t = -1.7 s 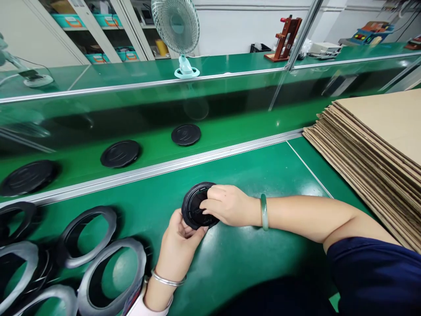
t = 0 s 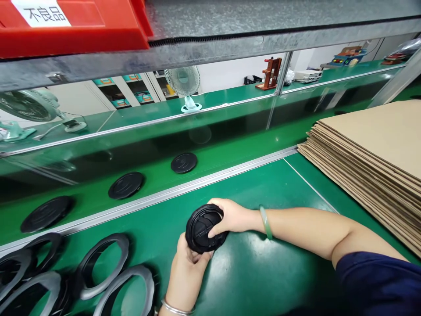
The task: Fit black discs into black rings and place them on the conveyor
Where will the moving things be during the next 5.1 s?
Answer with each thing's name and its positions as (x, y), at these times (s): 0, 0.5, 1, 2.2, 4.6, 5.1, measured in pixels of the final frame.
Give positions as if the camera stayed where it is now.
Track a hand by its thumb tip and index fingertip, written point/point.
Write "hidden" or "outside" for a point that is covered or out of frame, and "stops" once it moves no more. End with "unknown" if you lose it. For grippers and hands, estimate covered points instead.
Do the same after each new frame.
black plastic ring: (207, 228) (207, 229) (228, 151) (218, 158) stops
black plastic disc: (206, 230) (207, 230) (228, 150) (218, 157) stops
left hand: (213, 248)/(199, 230) (215, 246)/(201, 229) (217, 248)/(208, 229) (231, 264)/(226, 256) (238, 291)/(245, 251) (233, 287)/(250, 258)
right hand: (208, 244)/(205, 213) (205, 243)/(208, 218) (231, 169)/(228, 155) (227, 203)/(218, 188) unknown

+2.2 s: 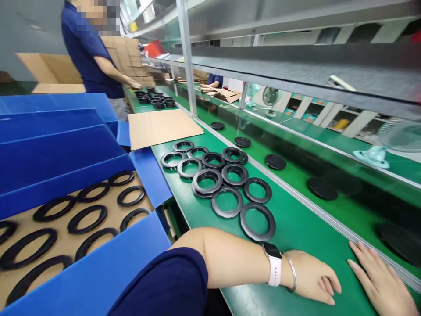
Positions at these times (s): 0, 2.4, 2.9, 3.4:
left hand: (336, 310)/(335, 297) outside outside outside

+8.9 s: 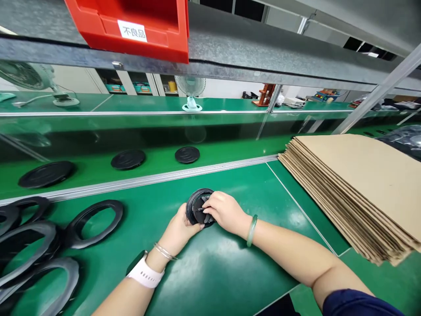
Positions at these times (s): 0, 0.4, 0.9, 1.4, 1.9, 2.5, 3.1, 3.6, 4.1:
right hand: (204, 208)/(203, 208) (203, 209)/(203, 208) (207, 206)/(207, 206) (207, 207)/(209, 209) (207, 208)/(210, 212) (205, 210)/(207, 210) (207, 209)/(200, 202) (209, 194)/(209, 192) (204, 204)/(208, 195)

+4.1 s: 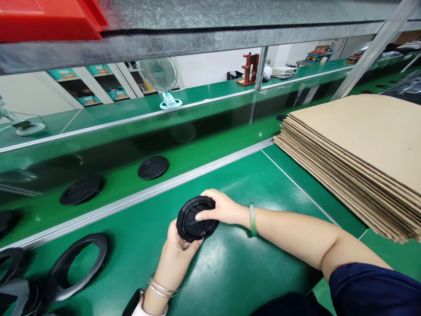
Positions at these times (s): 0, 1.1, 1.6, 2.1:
black plastic ring: (198, 219) (195, 152) stops
black plastic disc: (198, 219) (195, 151) stops
black plastic ring: (78, 266) (78, 266) (78, 266) (198, 229)
left hand: (203, 235)/(188, 218) (199, 233)/(196, 214) (130, 237)/(114, 231) (194, 240)/(201, 230)
right hand: (197, 218)/(200, 205) (202, 176)/(202, 162) (204, 202)/(202, 189) (206, 201)/(202, 190)

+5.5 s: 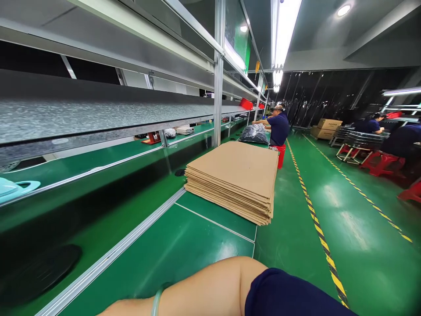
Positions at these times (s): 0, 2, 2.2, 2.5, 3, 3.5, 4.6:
black plastic disc: (180, 173) (167, 185) (164, 190) (156, 198) (119, 314) outside outside

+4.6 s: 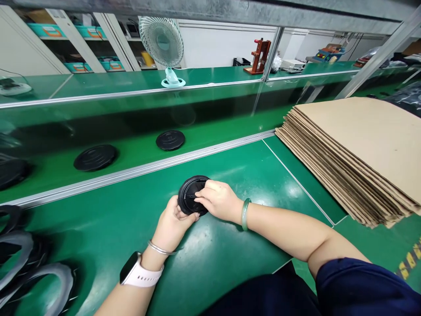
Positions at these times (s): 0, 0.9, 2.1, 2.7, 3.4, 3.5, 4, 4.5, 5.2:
black plastic ring: (195, 196) (197, 195) (197, 193) (200, 139) stops
black plastic disc: (196, 197) (197, 196) (197, 193) (199, 138) stops
left hand: (202, 213)/(189, 200) (202, 212)/(188, 198) (200, 209)/(187, 190) (201, 212)/(194, 191) (205, 216)/(204, 203) stops
right hand: (196, 199)/(197, 198) (196, 199)/(191, 188) (193, 186)/(198, 173) (197, 178)/(197, 161) (199, 212)/(188, 205) stops

